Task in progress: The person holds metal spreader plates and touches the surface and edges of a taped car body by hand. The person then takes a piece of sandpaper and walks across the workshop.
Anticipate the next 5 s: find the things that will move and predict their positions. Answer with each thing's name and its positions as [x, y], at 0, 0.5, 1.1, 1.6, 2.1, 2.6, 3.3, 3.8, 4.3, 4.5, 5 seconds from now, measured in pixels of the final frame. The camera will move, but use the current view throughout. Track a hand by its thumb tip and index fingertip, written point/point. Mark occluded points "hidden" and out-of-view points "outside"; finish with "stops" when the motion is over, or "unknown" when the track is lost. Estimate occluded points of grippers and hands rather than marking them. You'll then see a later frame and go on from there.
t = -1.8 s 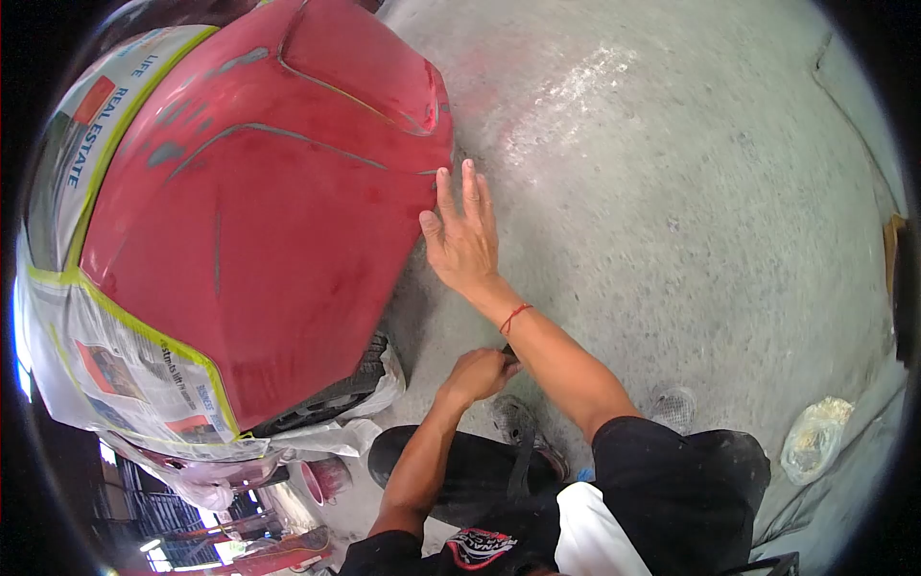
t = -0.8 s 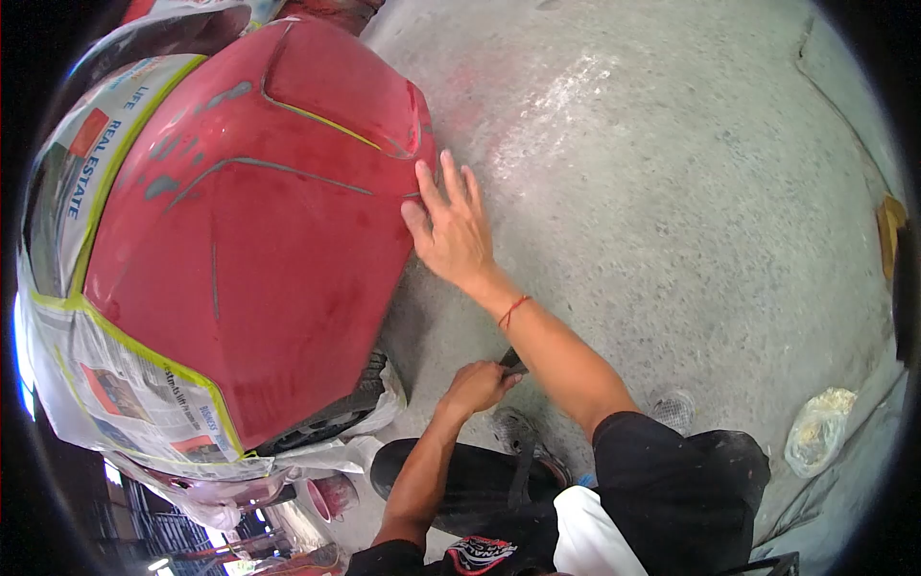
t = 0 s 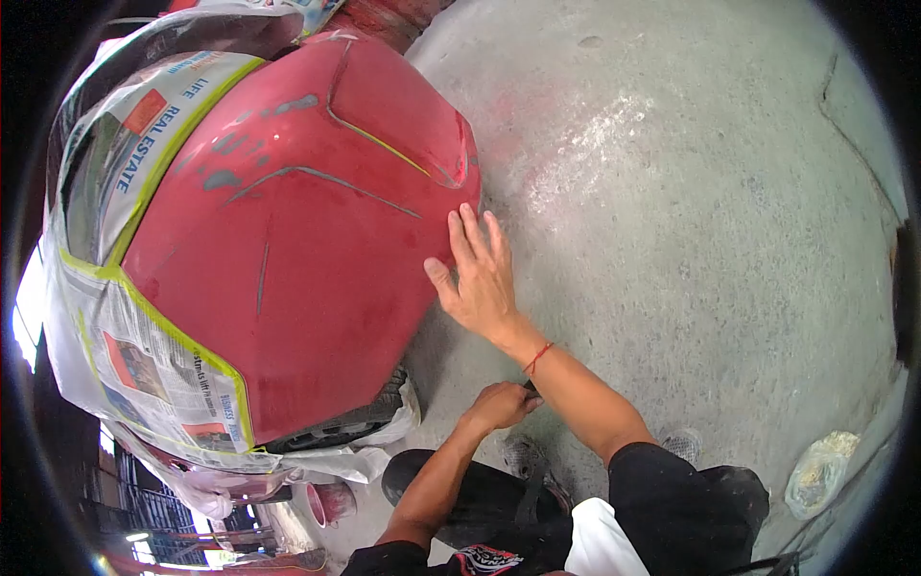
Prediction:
right hand: [427, 262]/[457, 214] [300, 238]/[329, 147] [371, 208]/[389, 151] [368, 207]/[380, 150] [337, 219]/[333, 157] [419, 247]/[416, 198] [351, 215]/[354, 159] [413, 235]/[432, 186] [310, 185]/[321, 122] [278, 139]/[307, 85] [300, 184]/[322, 121]

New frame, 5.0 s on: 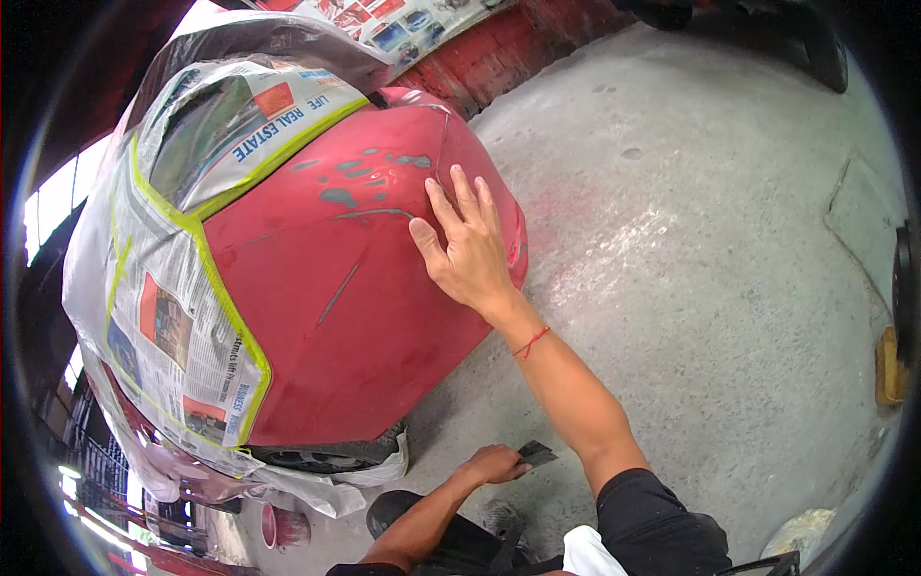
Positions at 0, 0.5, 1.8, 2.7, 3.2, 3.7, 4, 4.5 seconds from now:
dark metal spreader plates: [535, 454] [538, 452] [540, 450] [518, 460] [527, 458] [530, 463] [510, 476] [540, 465]
left hand: [529, 469]/[512, 469] [532, 467]/[516, 466] [532, 467]/[518, 465] [511, 476]/[499, 474] [519, 471]/[505, 469] [519, 481]/[506, 476] [493, 491]/[482, 482] [522, 481]/[516, 468]
right hand: [412, 227]/[435, 183] [427, 277]/[448, 230] [413, 367]/[405, 330] [320, 359]/[300, 334] [328, 362]/[300, 342] [282, 311]/[260, 269] [241, 317]/[225, 276] [312, 310]/[289, 262]

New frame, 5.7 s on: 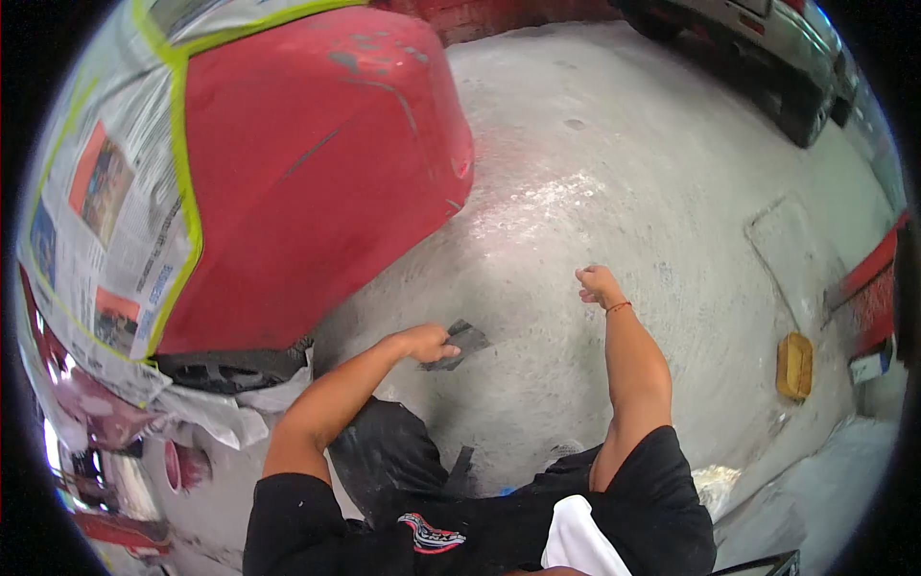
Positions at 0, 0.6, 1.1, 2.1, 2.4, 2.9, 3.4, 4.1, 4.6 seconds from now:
dark metal spreader plates: [458, 344] [447, 357] [450, 357] [244, 64] [245, 119] [243, 140] [260, 20] outside [319, 5]
left hand: [460, 354]/[444, 352] [451, 362]/[429, 358] [455, 363]/[429, 359] [246, 106]/[214, 99] [250, 143]/[234, 133] [227, 155]/[229, 137] [299, 38]/[247, 38] outside [346, 19]/[315, 1]
right hand: [575, 272]/[579, 276] [568, 266]/[572, 283] [572, 261]/[574, 280] [498, 292]/[501, 306] [538, 227]/[542, 238] [488, 135]/[489, 139] [496, 85]/[496, 104] [513, 99]/[503, 101] [456, 54]/[453, 46]

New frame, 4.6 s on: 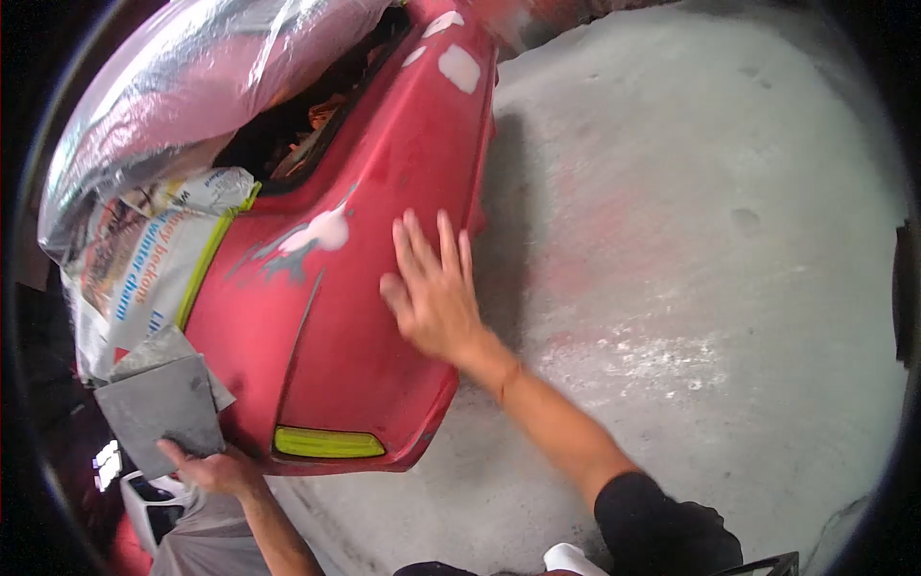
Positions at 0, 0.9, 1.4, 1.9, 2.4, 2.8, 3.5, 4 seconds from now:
dark metal spreader plates: [163, 405] [164, 400] [161, 400] [160, 402] [160, 402] [159, 401] [163, 397] [444, 530]
left hand: [182, 440]/[158, 433] [195, 419]/[155, 434] [194, 415]/[153, 434] [199, 412]/[153, 438] [192, 419]/[154, 436] [197, 414]/[151, 435] [186, 438]/[158, 424] [435, 552]/[434, 550]
right hand: [387, 280]/[406, 223] [391, 172]/[402, 134] [410, 210]/[419, 166] [400, 189]/[414, 151] [408, 189]/[419, 151] [410, 186]/[413, 148] [432, 350]/[430, 299] [490, 432]/[486, 397]

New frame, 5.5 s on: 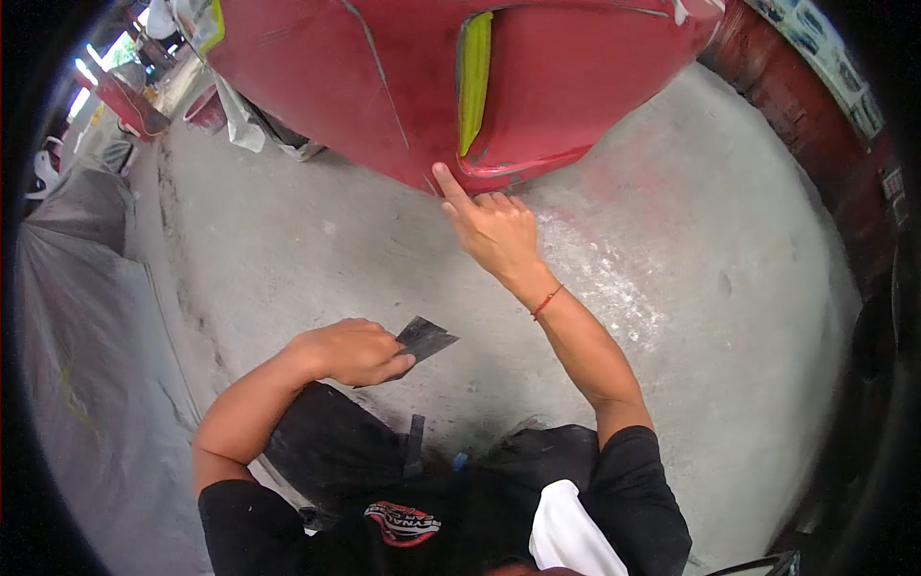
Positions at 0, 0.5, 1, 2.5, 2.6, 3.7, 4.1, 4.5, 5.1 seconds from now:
left hand: [413, 364]/[375, 368] [397, 378]/[373, 375] [389, 378]/[372, 376] [393, 373]/[377, 372] [392, 378]/[383, 371] [405, 368]/[392, 364] stops
right hand: [453, 210]/[439, 167] [502, 232]/[484, 201] [481, 222]/[466, 183] [472, 229]/[466, 181] [470, 236]/[467, 188] [453, 225]/[439, 185] [442, 218]/[425, 177] [463, 228]/[450, 191] [444, 231]/[440, 183]

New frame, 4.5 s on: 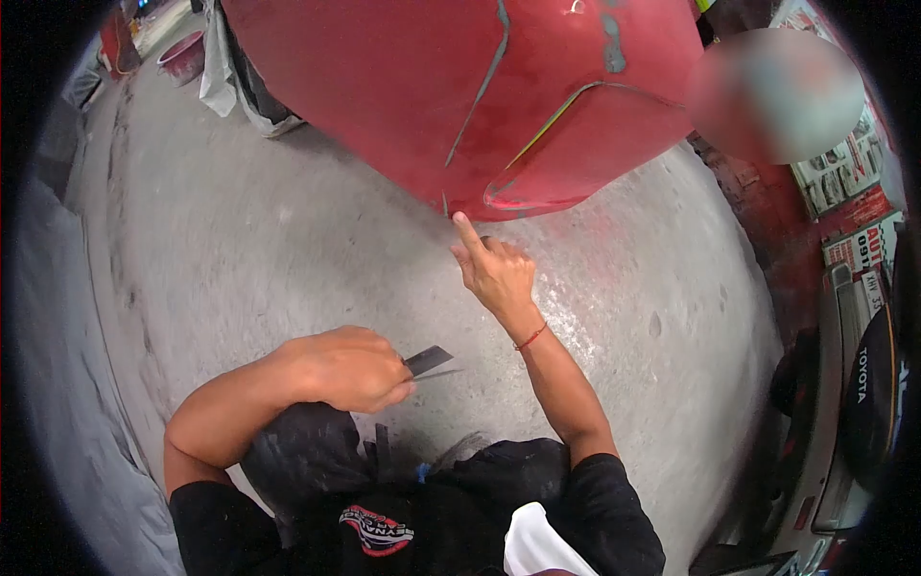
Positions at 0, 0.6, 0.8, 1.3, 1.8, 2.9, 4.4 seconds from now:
right hand: [458, 251]/[458, 214] [444, 253]/[456, 206] [469, 197]/[497, 145] [448, 238]/[459, 195] [521, 66]/[576, 8] [498, 78]/[547, 23] [434, 229]/[447, 187]

